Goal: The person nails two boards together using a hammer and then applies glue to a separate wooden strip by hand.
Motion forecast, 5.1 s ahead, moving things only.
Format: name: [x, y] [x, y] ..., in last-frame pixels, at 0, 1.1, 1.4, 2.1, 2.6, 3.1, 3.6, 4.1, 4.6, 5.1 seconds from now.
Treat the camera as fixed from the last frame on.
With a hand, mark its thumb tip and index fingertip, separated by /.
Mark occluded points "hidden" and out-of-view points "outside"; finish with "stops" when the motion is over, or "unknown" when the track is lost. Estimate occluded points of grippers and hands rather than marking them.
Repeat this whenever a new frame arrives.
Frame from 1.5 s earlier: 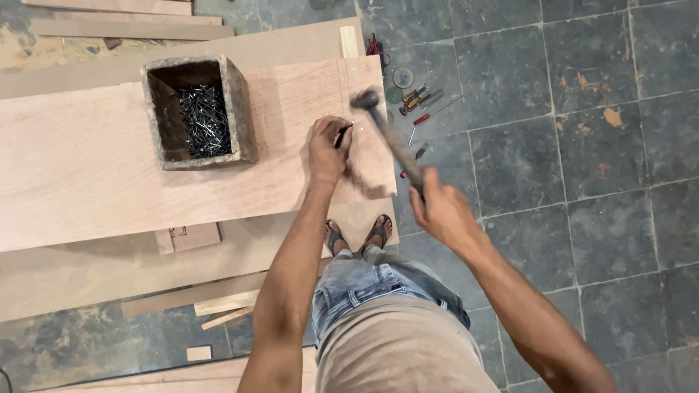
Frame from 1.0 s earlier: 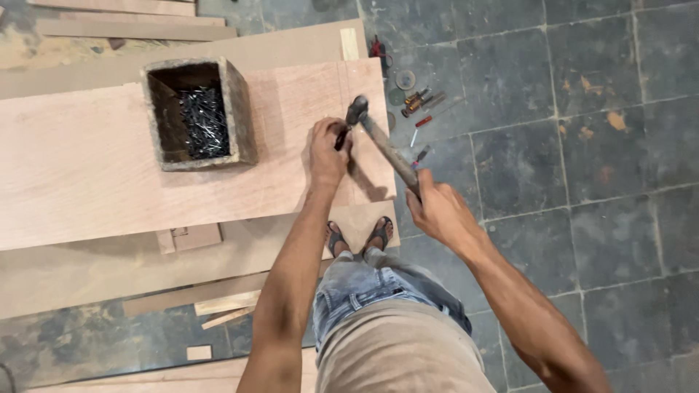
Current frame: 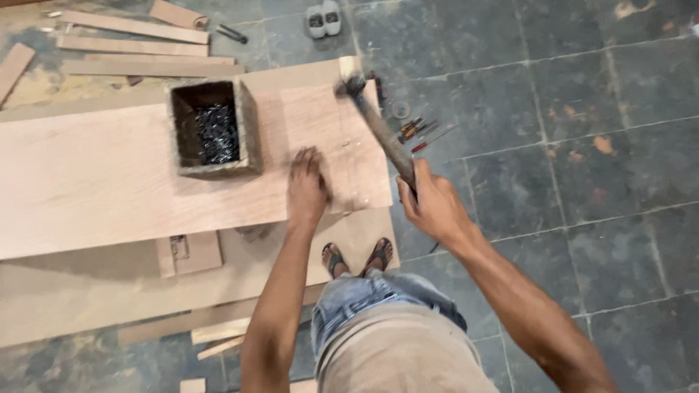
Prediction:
hammer with wooden handle: [380, 129] [430, 161] [441, 138] [378, 162] [381, 166] [373, 167] [359, 162] [363, 163] [363, 163] hidden
left hand: [316, 177]/[318, 155] [319, 176]/[319, 155] [319, 176]/[320, 154] [320, 175]/[320, 154] [319, 175]/[319, 154] [319, 175]/[319, 154] [316, 219]/[315, 197] [265, 304]/[269, 296] [159, 377]/[171, 353] [147, 328]/[155, 328]
right hand: [407, 191]/[422, 182] [402, 189]/[418, 180] [408, 195]/[415, 192] [395, 188]/[405, 180] [395, 200]/[406, 190] [394, 203]/[405, 191] [360, 175]/[372, 170] [259, 317]/[248, 308] [191, 322]/[195, 312] [176, 268]/[185, 251]

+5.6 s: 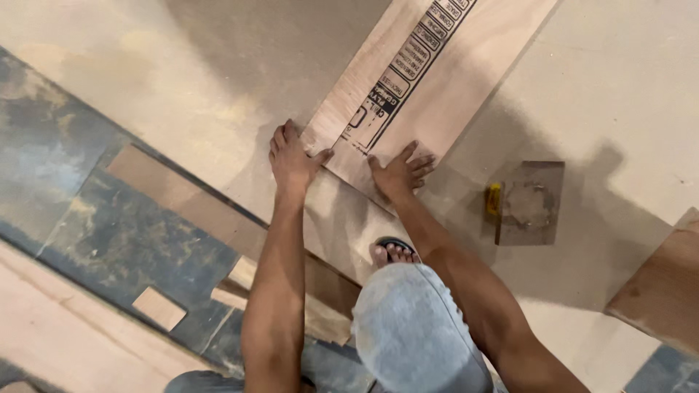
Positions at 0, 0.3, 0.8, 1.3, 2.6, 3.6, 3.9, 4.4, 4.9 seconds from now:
printed plywood panel with edge strips: [426, 82] [435, 75] [354, 147] [366, 144] outside hidden hidden hidden [329, 185]
left hand: [328, 154]/[289, 125] [331, 152]/[290, 122] [240, 283]/[177, 258] [306, 321]/[291, 312] outside unknown
right hand: [371, 159]/[419, 144] [378, 158]/[420, 137] [436, 29]/[420, 41] [419, 97]/[410, 89] outside outside outside [584, 307]/[601, 286] [517, 209]/[513, 199]

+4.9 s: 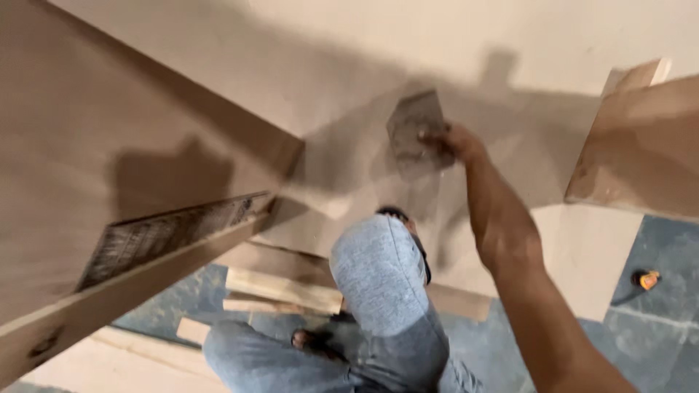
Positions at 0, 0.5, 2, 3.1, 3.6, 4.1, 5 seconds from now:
printed plywood panel with edge strips: [120, 175] [29, 217] hidden hidden hidden hidden hidden
small square brown board: [418, 133] [579, 296] hidden hidden hidden hidden hidden
left hand: [195, 305]/[161, 287] outside unknown
right hand: [423, 140]/[427, 133] outside/[654, 240] unknown

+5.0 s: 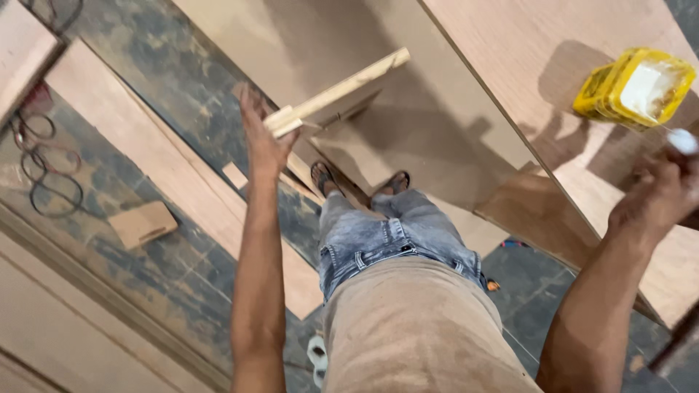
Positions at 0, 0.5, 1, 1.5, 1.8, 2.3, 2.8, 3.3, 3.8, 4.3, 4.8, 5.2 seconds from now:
left hand: [303, 130]/[250, 88] [287, 133]/[278, 113] stops
right hand: [647, 161]/[667, 139] [371, 100]/[395, 60] [362, 102]/[399, 60] [360, 126]/[369, 92] [357, 124]/[360, 98] [388, 110]/[391, 56] [385, 126]/[368, 81] [420, 100]/[419, 47] [409, 92]/[406, 38] [360, 114]/[357, 62] [361, 118]/[360, 65] [358, 125]/[356, 72]

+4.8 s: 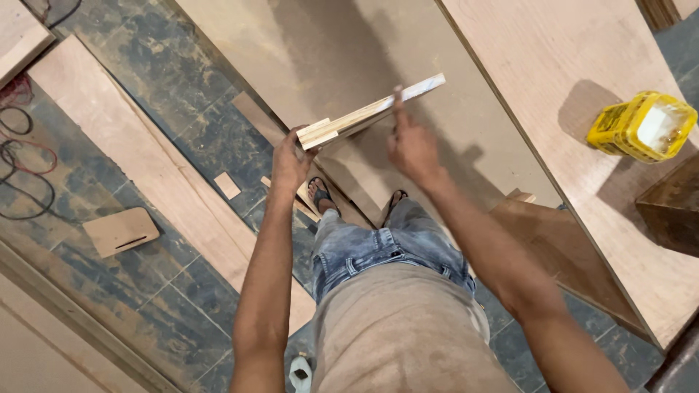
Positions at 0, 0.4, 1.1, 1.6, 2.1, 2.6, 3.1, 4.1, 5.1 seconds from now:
right hand: [393, 137]/[401, 87] [388, 143]/[396, 93] [394, 139]/[416, 91] [440, 122]/[454, 72] [445, 126]/[452, 80] [628, 129]/[691, 111] [613, 132]/[661, 126] [498, 163]/[509, 146] [342, 157]/[344, 118]

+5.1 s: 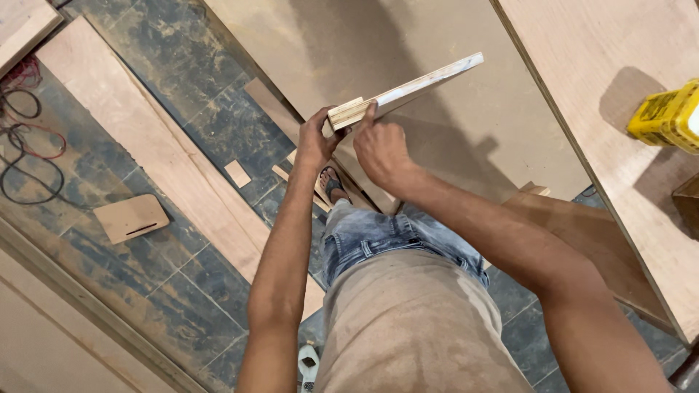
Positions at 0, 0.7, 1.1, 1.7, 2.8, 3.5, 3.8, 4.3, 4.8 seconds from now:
right hand: [372, 140]/[375, 100] [385, 146]/[393, 89] [386, 144]/[388, 92] [368, 157]/[366, 105] [366, 165]/[358, 117] [622, 129]/[695, 101] [651, 136]/outside [672, 169]/outside [454, 167]/[451, 153]

